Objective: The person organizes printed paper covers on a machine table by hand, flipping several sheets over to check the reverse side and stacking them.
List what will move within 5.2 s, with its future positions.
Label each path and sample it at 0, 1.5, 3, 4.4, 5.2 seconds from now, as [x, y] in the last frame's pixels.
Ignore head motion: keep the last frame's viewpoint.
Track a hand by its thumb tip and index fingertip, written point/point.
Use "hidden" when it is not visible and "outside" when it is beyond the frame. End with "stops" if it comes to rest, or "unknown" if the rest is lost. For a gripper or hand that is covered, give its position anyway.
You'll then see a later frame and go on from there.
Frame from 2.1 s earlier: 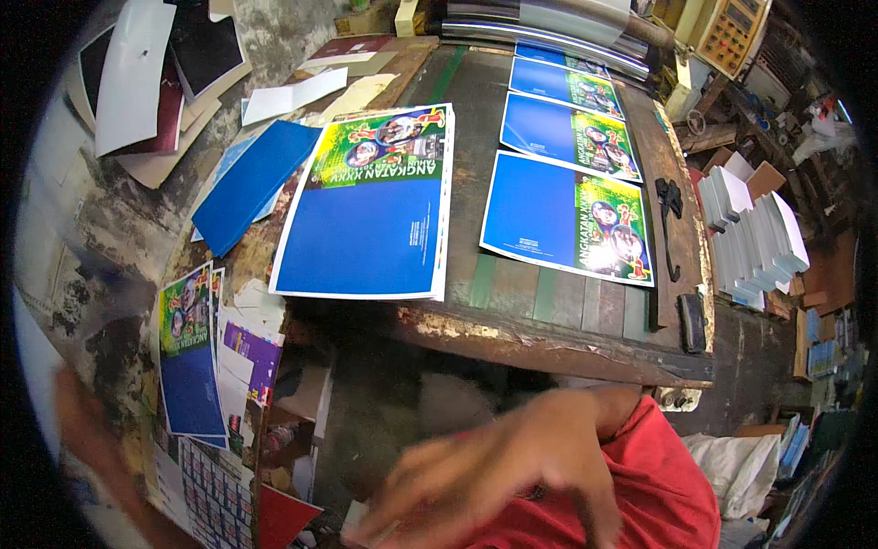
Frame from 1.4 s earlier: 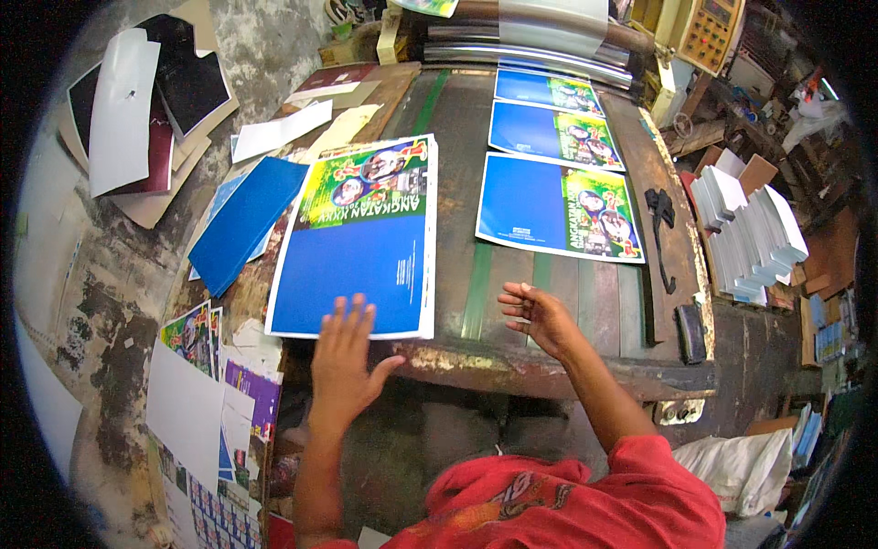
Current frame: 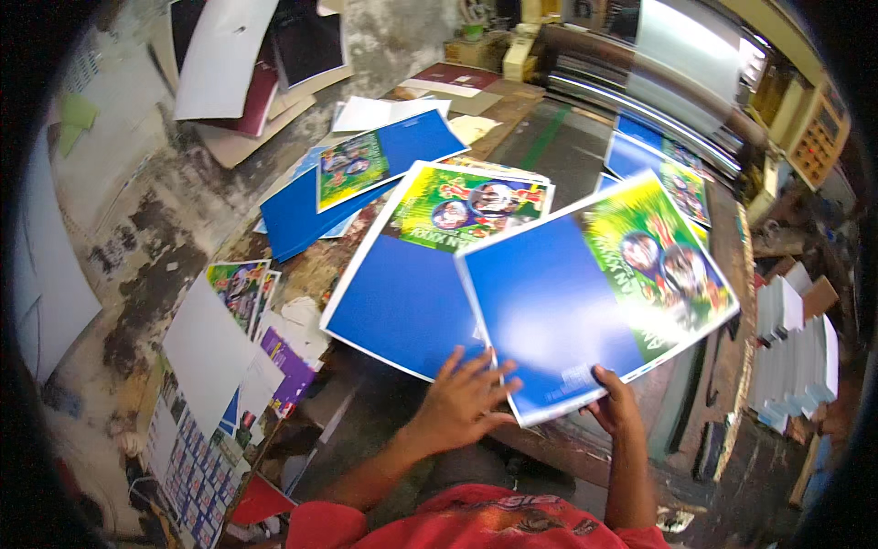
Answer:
folded double cover sheet with white back: [209, 351] [209, 351] [209, 347] [478, 407] [462, 385]
blue and green printed cover: [597, 291] [663, 298] stops
blue and green printed cover: [432, 258] [606, 401] [641, 375] stops
blue and green printed cover: hidden [439, 279] [578, 456] [624, 412] [624, 412]
left hand: [505, 418]/[512, 381] [459, 396]/[464, 376] [192, 407]/[186, 411] [474, 532]/[473, 491] [370, 402]/[364, 392]
right hand: [600, 367]/[584, 375] [571, 436]/[552, 436] [555, 486]/[534, 487] [499, 474]/[492, 462] [517, 451]/[514, 441]

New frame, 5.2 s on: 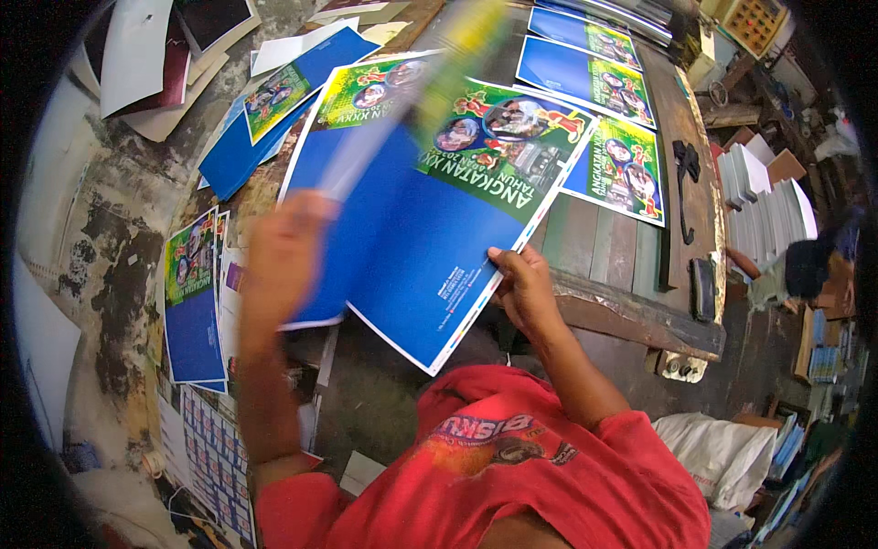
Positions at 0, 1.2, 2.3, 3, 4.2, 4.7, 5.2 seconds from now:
folded double cover sheet with white back: [412, 206] [231, 374] [231, 374] [231, 374] [232, 387] [222, 375] [448, 305]
blue and green printed cover: [343, 137] [388, 186] [594, 196] [595, 99] stops
blue and green printed cover: hidden hidden [393, 178] [583, 275] [594, 185] stops
blue and green printed cover: hidden hidden hidden [386, 174] [569, 306] [586, 293] [645, 270]
left hand: [304, 206]/[301, 215] [484, 306]/[462, 249] [432, 292]/[432, 282] [443, 292]/[449, 268] [311, 338]/[263, 328] [248, 382]/[241, 372] [527, 409]/[541, 385]
right hand: [493, 246]/[487, 239] [585, 294]/[574, 285] [574, 228]/[561, 232] [564, 326]/[549, 332] [568, 359]/[550, 366] [576, 345]/[548, 349] [659, 287]/[617, 287]

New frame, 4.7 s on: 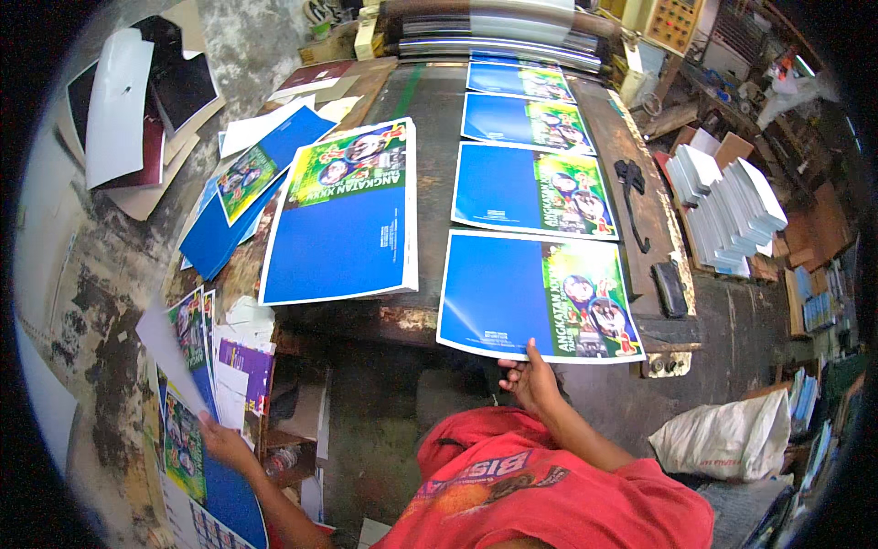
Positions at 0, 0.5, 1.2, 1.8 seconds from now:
folded double cover sheet with white back: [196, 419] [386, 309] [433, 301] [432, 294]
blue and green printed cover: [539, 295] [591, 255] [527, 210] [473, 177]
left hand: [216, 415]/[210, 407] [490, 407]/[496, 375] [268, 338]/[262, 328] [269, 343]/[262, 331]
right hand: [535, 341]/[509, 353] [599, 254]/[559, 270] [594, 304]/[591, 296] [597, 292]/[592, 283]

